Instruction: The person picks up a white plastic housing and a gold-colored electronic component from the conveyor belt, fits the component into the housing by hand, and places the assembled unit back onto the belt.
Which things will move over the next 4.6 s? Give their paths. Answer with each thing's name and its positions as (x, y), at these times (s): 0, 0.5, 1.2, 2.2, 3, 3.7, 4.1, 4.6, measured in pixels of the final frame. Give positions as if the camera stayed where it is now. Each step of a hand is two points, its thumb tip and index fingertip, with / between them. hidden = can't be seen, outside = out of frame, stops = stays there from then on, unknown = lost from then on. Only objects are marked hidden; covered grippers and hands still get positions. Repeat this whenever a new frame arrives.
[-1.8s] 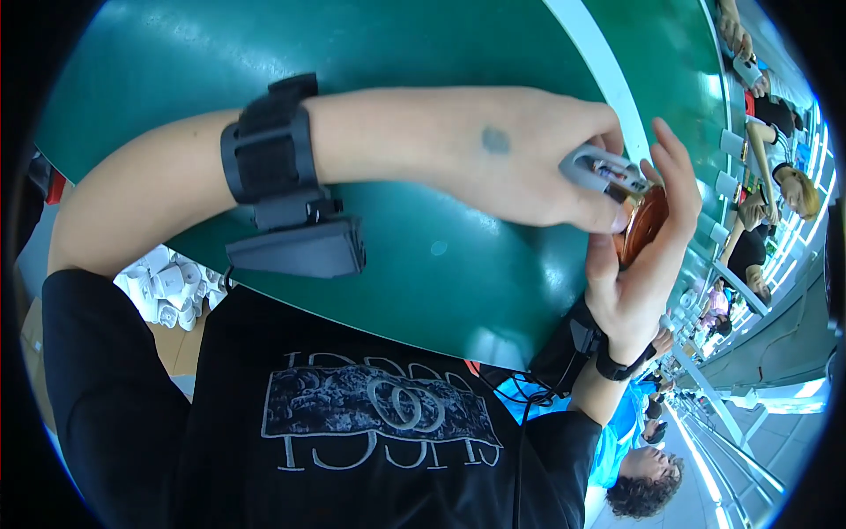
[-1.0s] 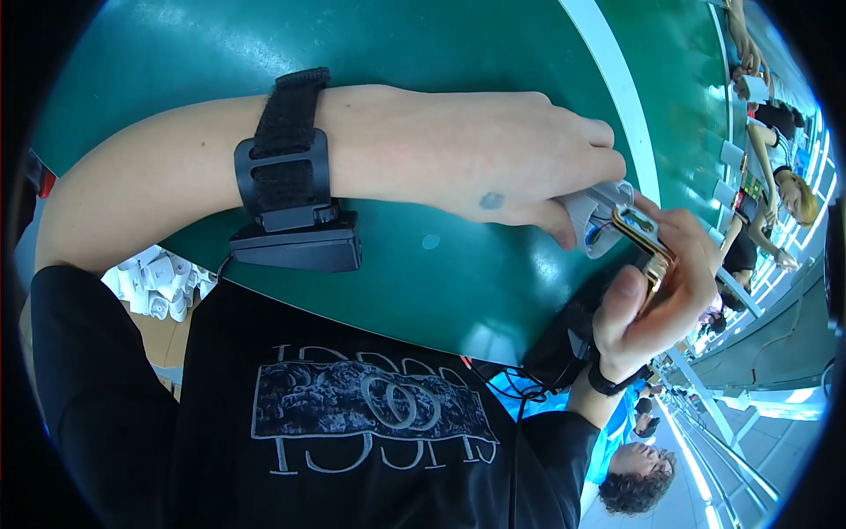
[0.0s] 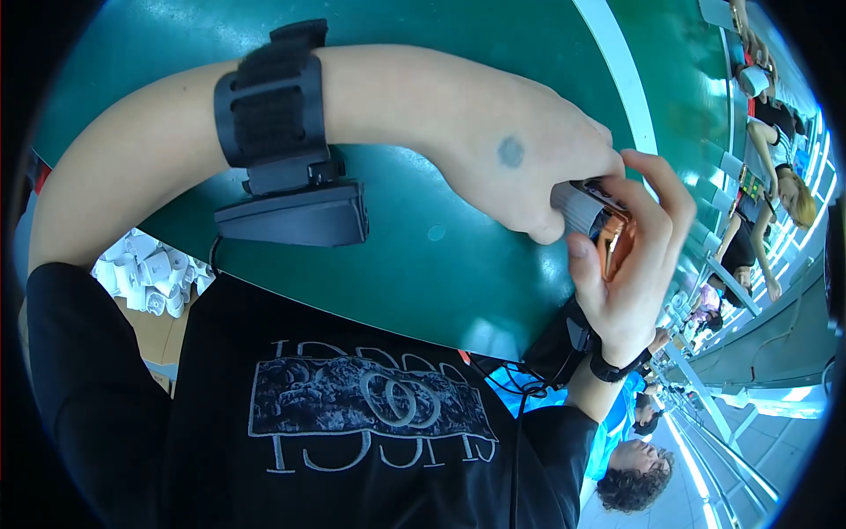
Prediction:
white plastic housing: (576, 208) (591, 179) (661, 121) (726, 214) stops
gold electronic cap component: (615, 238) (624, 211) (696, 142) (748, 213) stops
white plastic housing: hidden hidden hidden (637, 116) (594, 150) (619, 189) (591, 167) (596, 172)
gold electronic cap component: hidden hidden hidden (596, 196) (696, 216) (711, 209) (687, 224) (683, 231)
left hand: (552, 245)/(562, 191) (640, 232)/(604, 186) unknown
right hand: (560, 230)/(617, 172) (547, 208)/(645, 117) (673, 115)/(696, 114) (594, 182)/(614, 142) (647, 190)/(668, 156) (644, 207)/(680, 143) (605, 233)/(678, 159) (600, 238)/(678, 167)

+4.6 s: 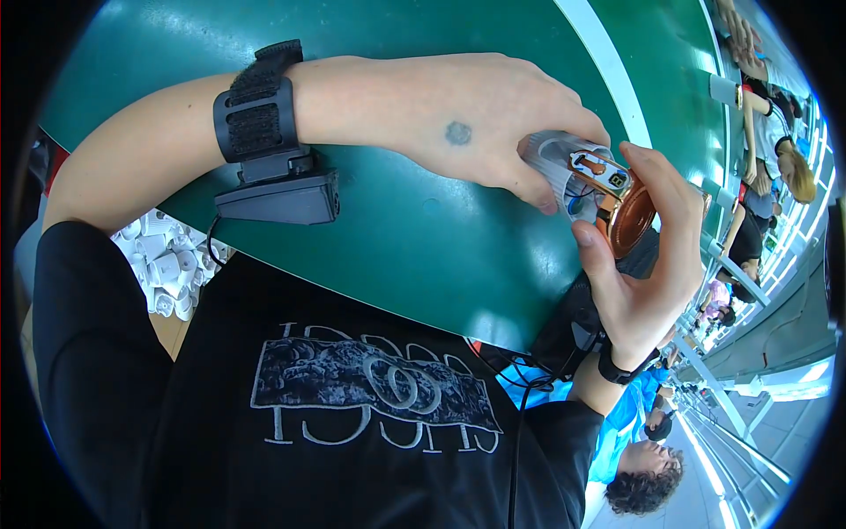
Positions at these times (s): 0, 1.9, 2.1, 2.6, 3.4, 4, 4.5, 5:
white plastic housing: (558, 169) (670, 122) (671, 122) (696, 131) stops
gold electronic cap component: (627, 212) (688, 135) (688, 136) (714, 144) stops
white plastic housing: hidden hidden hidden hidden (526, 23) (524, 61) (509, 76) (527, 99)
gold electronic cap component: hidden hidden hidden hidden (537, 102) (602, 121) (561, 101) (592, 103)
right hand: (569, 224)/(628, 158) (658, 121)/(694, 106) (660, 126)/(696, 110) (686, 114)/(741, 96) (493, 118)/(585, 52) (625, 81)/(589, 67) (520, 138)/(575, 60) (553, 141)/(605, 55)

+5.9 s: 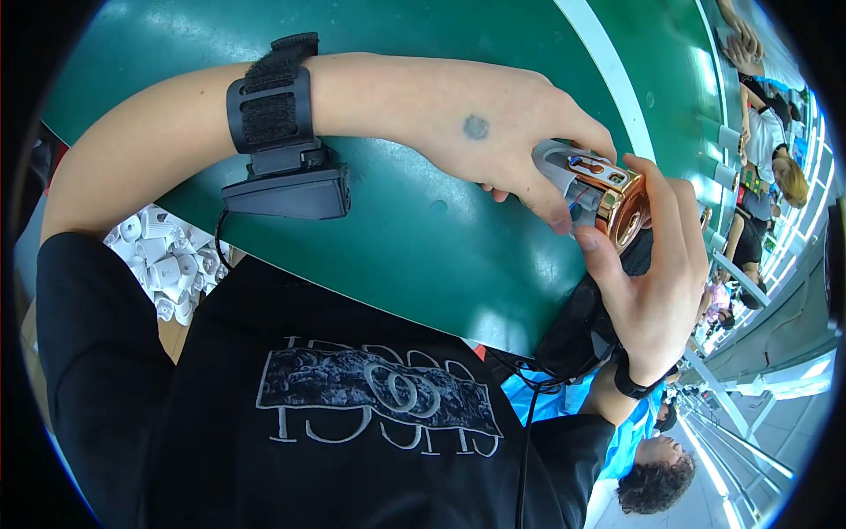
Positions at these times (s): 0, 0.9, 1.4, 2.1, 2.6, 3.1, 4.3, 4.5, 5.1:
white plastic housing: (564, 179) (578, 184) (580, 183) (592, 198) (595, 195) (596, 211) (581, 219) (577, 216) (660, 111)
gold electronic cap component: (623, 209) (639, 213) (646, 221) (652, 225) (656, 233) (661, 247) (625, 232) (615, 218) (680, 120)
left hand: (571, 234)/(579, 186) (578, 221)/(590, 180) (580, 223)/(580, 182) (592, 244)/(598, 190) (599, 237)/(620, 182) (588, 246)/(634, 184) (588, 258)/(602, 209) (604, 240)/(611, 189) unknown
right hand: (580, 226)/(632, 162) (600, 230)/(646, 174) (595, 248)/(649, 178) (606, 254)/(655, 184) (602, 258)/(657, 183) (625, 276)/(676, 193) (575, 243)/(653, 147) (563, 225)/(640, 119) (655, 114)/(692, 90)

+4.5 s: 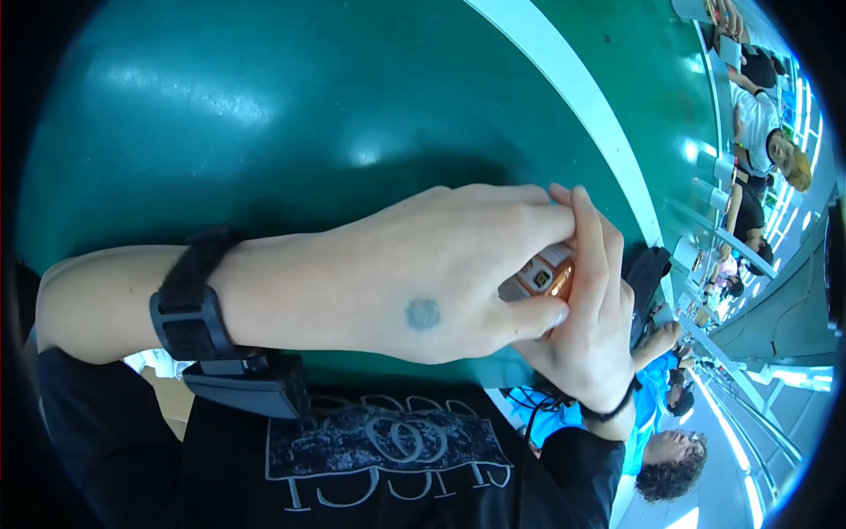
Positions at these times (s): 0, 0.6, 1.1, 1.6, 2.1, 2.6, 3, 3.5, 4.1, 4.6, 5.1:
white plastic housing: (518, 283) (627, 129) (651, 149) (668, 186) stops
gold electronic cap component: (559, 280) (654, 139) (680, 160) (691, 197) stops
gold electronic cap component: hidden hidden hidden (596, 241) (583, 237) (557, 220) (553, 232) (556, 242) (562, 239) (565, 233) (567, 230)
right hand: (510, 286)/(578, 181) (621, 132)/(663, 98) (637, 144)/(704, 115) (545, 215)/(532, 152) (553, 232)/(568, 158) (527, 240)/(576, 173) (523, 258)/(587, 171) (516, 279)/(589, 182) (526, 276)/(594, 179) (533, 269)/(594, 175) (535, 269)/(591, 181)

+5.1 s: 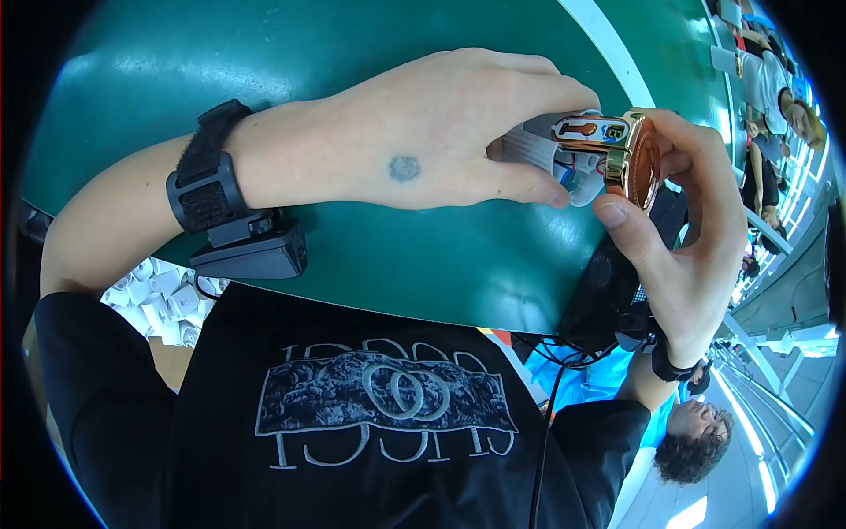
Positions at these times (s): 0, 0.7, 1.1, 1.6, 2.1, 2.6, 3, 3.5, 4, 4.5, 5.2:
white plastic housing: (545, 157) (553, 133) (641, 87) (673, 74) (721, 105) stops
gold electronic cap component: (633, 159) (597, 150) (667, 102) (690, 85) (732, 121) stops
white plastic housing: hidden hidden hidden hidden outside (583, 57) (563, 63) (541, 60) (535, 75) (537, 86) (547, 33)
gold electronic cap component: hidden hidden hidden hidden (696, 13) (748, 107) (666, 97) (630, 87) (623, 92) (621, 108) (596, 50)
left hand: (537, 186)/(591, 110) (600, 177)/(604, 122) outside unknown
right hand: (600, 204)/(646, 119) (530, 193)/(594, 71) (617, 108)/(665, 58) (654, 82)/(704, 61) (675, 11)/outside (602, 113)/(642, 26) (576, 154)/(592, 50) (599, 161)/(628, 54) (623, 171)/(626, 52) (616, 179)/(614, 60) (536, 114)/outside

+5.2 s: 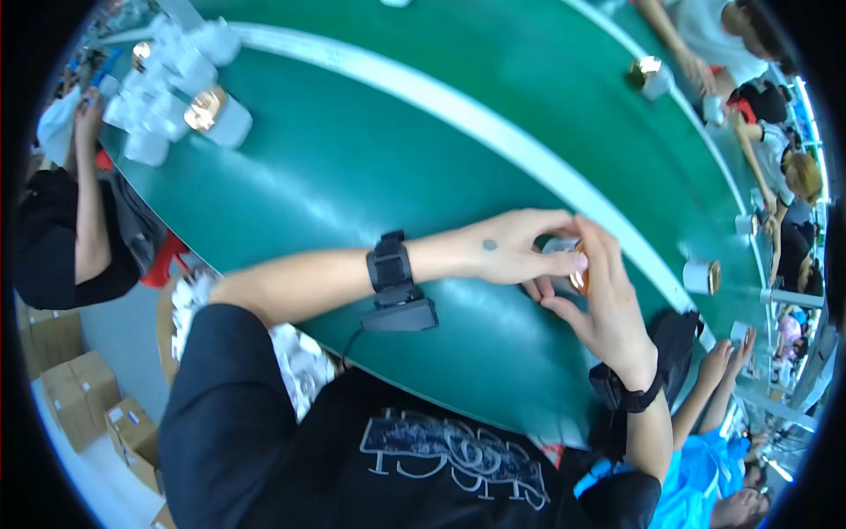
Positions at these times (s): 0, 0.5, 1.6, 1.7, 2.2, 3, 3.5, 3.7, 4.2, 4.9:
white plastic housing: (560, 257) (639, 204) (656, 240) (656, 240) (656, 240) (656, 240) (656, 240) (656, 240) (656, 240) hidden
gold electronic cap component: (582, 267) (661, 208) (675, 238) (675, 238) (675, 238) (675, 238) (675, 238) (675, 238) (675, 238) hidden
white plastic housing: hidden outside (555, 251) (553, 255) (545, 278) (532, 276) (527, 279) (527, 280) (516, 275) (519, 272)
gold electronic cap component: hidden outside (612, 283) (607, 282) (571, 272) (557, 275) (554, 283) (552, 285) (543, 281) (539, 291)
left hand: (582, 268)/(587, 243) outside (539, 271)/(565, 210) (539, 274)/(564, 215) (555, 270)/(572, 252) (552, 306)/(563, 251) (550, 310)/(564, 260) (551, 309)/(565, 260) (551, 305)/(566, 261) (560, 295)/(559, 267)
right hand: (562, 296)/(586, 219) (626, 218)/(664, 176) (590, 296)/(590, 227) (590, 296)/(588, 229) (580, 280)/(577, 231) (569, 304)/(586, 244) (577, 312)/(593, 251) (576, 315)/(590, 253) (573, 312)/(583, 252) (539, 309)/(553, 242)

